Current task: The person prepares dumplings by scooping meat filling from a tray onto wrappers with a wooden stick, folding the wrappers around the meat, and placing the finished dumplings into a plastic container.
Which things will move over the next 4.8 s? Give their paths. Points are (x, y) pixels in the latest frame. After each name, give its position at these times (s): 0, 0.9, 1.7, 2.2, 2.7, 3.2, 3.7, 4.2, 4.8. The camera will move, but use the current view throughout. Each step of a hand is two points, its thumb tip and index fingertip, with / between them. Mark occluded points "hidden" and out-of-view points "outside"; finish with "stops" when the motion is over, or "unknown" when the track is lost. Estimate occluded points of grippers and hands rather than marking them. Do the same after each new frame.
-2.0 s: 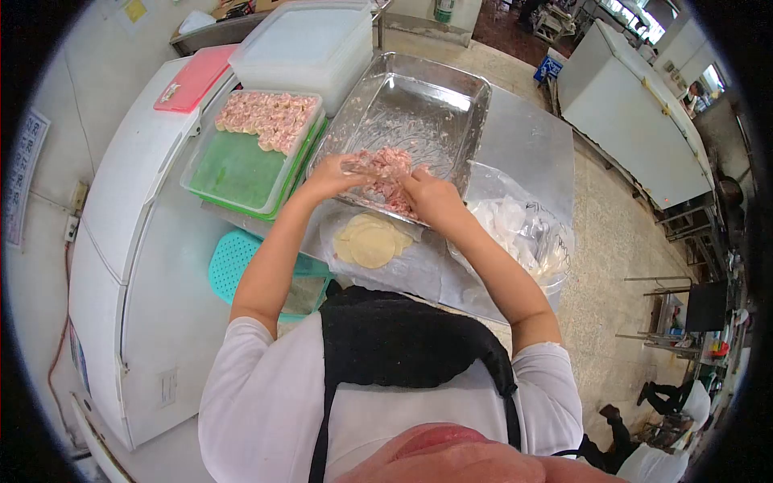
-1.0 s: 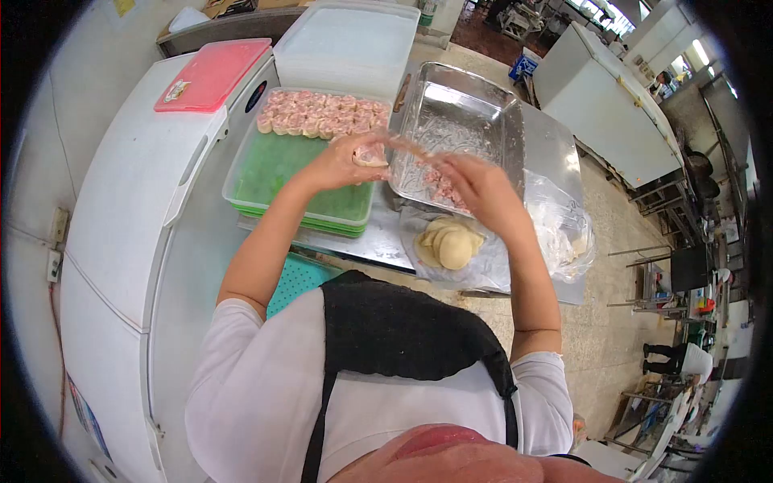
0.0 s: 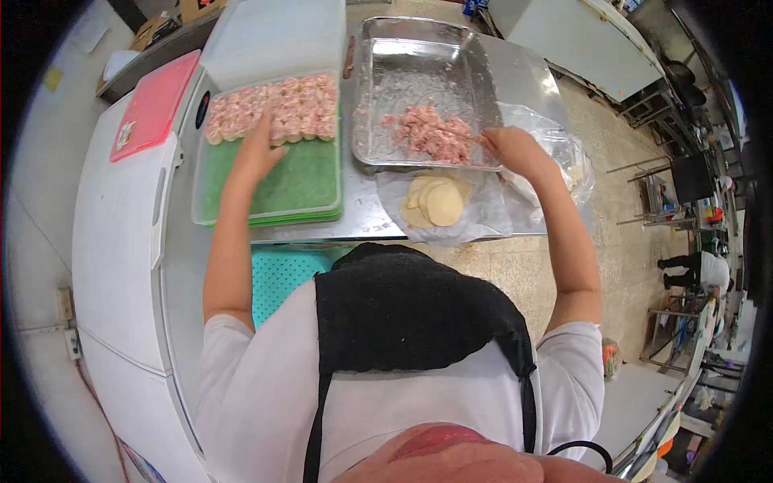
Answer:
wooden-handled spreading stick: (478, 140) (483, 136) (446, 158) (462, 155) (481, 149) (461, 145) (460, 147) (472, 141) (463, 150)
round dumpling wrapper: hidden hidden hidden hidden hidden hidden (427, 177) (441, 157) (445, 171)
left hand: (284, 141)/(271, 104) (460, 206)/(465, 194) (457, 184)/(454, 179) (462, 192)/(460, 185) (484, 202)/(487, 187) (437, 184)/(439, 172) (420, 175)/(415, 168) (422, 147)/(431, 140) (445, 168)/(441, 165)
right hand: (480, 135)/(487, 135) (497, 138)/(497, 139) (455, 156)/(458, 157) (469, 152)/(478, 155) (483, 143)/(488, 144) (462, 144)/(461, 154) (460, 146)/(457, 157) (463, 139)/(467, 148) (450, 152)/(461, 160)

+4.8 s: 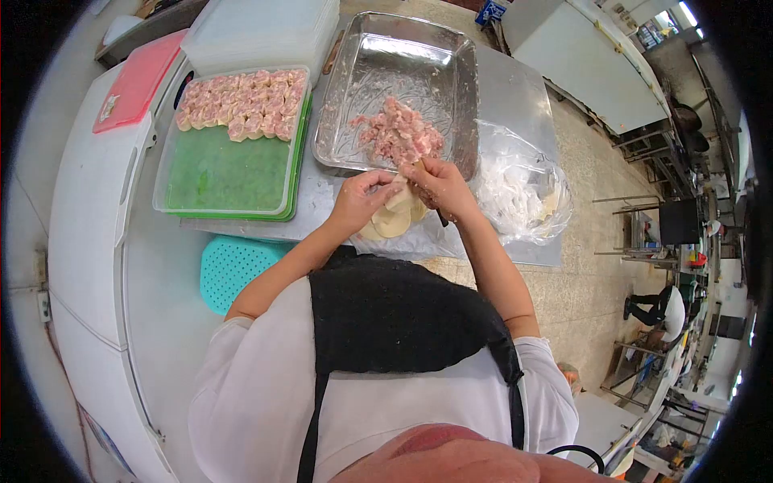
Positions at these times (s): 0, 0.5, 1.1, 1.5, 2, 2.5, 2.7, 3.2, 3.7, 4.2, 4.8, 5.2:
wooden-handled spreading stick: (419, 168) (423, 177) (450, 173) (412, 173) (444, 170) (416, 173) (401, 174) (411, 164) (423, 170) (413, 175) (413, 176) (433, 167)
round dumpling wrapper: (396, 188) (363, 168) (367, 176) (392, 187) (368, 190) (378, 187) (382, 185) (385, 178) (399, 173) (392, 190) (336, 152) (348, 133)
round dumpling wrapper: hidden (391, 183) (424, 200) hidden hidden hidden hidden hidden hidden hidden hidden hidden
round dumpling wrapper: hidden hidden hidden hidden (414, 198) (401, 208) hidden hidden hidden hidden hidden hidden
round dumpling wrapper: hidden hidden hidden hidden hidden hidden hidden hidden hidden hidden (378, 179) (415, 201)
left hand: (397, 185)/(395, 180) (349, 167)/(351, 161) (348, 173)/(352, 171) (382, 181)/(387, 179) (345, 179)/(350, 179) (368, 181)/(374, 176) (381, 184)/(385, 182) (374, 184)/(380, 178) (356, 171)/(357, 163) (389, 188)/(387, 184) (308, 136)/(321, 129) (328, 113)/(342, 104)
right hand: (404, 169)/(415, 179) (408, 180)/(430, 188) (436, 178)/(451, 186) (395, 181)/(415, 186) (428, 177)/(448, 183) (398, 182)/(418, 185) (384, 183)/(400, 187) (400, 169)/(409, 177) (408, 179)/(415, 184) (397, 178)/(407, 187) (399, 183)/(417, 191) (423, 170)/(434, 181)

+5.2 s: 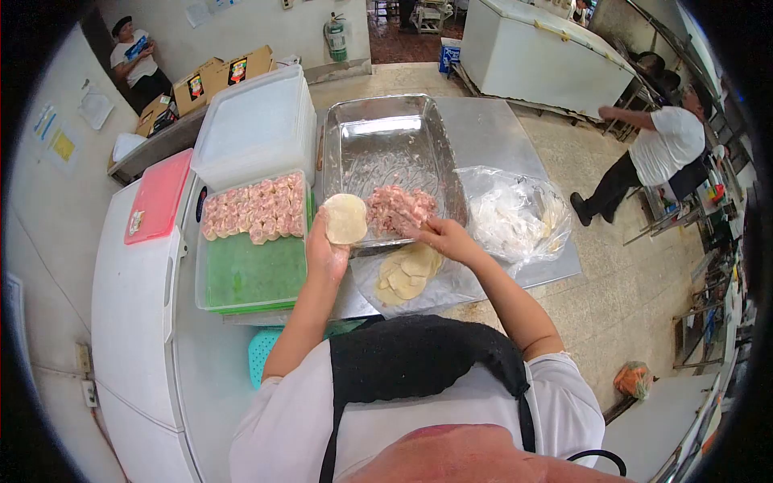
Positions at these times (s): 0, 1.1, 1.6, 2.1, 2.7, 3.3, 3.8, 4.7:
wooden-handled spreading stick: (424, 226) (426, 202) (451, 196) (423, 208) (435, 205) (409, 225) (384, 259) (404, 318)
round dumpling wrapper: (344, 219) (383, 200) (407, 193) (387, 208) (391, 213) (329, 235) (228, 261) hidden
left hand: (324, 207)/(333, 196) (352, 180)/(372, 173) (419, 200)/(408, 166) (400, 212)/(386, 203) (409, 220)/(395, 203) (349, 243)/(336, 224) (236, 268)/(223, 247) (293, 292)/(278, 260)
right hand: (416, 232)/(429, 238) (452, 207)/(447, 196) (472, 200)/(464, 200) (444, 206)/(433, 200) (455, 210)/(448, 201) (425, 232)/(419, 220) (392, 277)/(384, 268) (418, 339)/(411, 327)

